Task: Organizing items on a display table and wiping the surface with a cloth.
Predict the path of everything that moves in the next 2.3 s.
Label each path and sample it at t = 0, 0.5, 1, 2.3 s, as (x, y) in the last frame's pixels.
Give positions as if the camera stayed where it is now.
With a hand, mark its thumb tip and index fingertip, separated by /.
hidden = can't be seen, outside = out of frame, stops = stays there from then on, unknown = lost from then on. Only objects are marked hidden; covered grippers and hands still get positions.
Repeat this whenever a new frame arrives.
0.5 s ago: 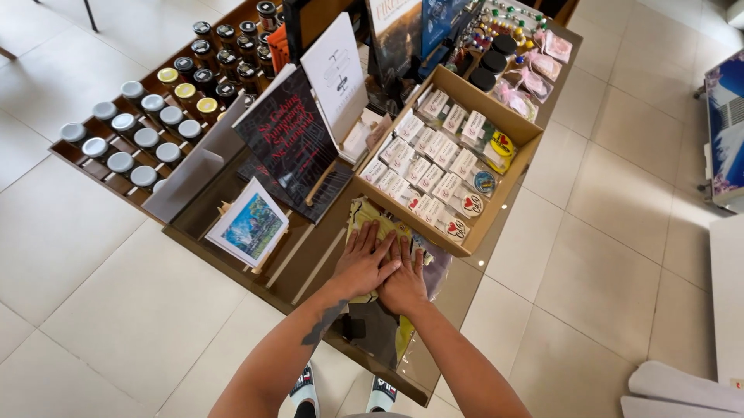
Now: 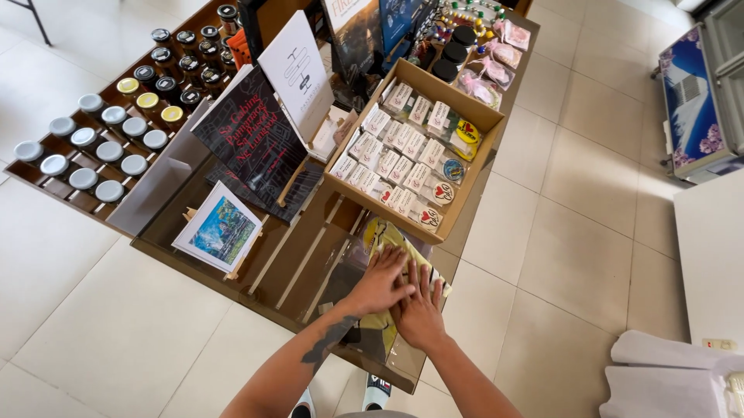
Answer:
yellow striped cloth: (405, 258) (389, 302) (450, 279) (462, 239)
cardboard box of packaged souvenirs: (415, 150) (418, 145) (404, 156) (332, 282)
left hand: (413, 283)/(406, 248) (398, 194)/(375, 193) (380, 210)/(369, 205) (304, 347)/(294, 325)
right hand: (390, 301)/(398, 270) (400, 321)/(402, 303) (465, 281)/(459, 269) (467, 238)/(466, 227)

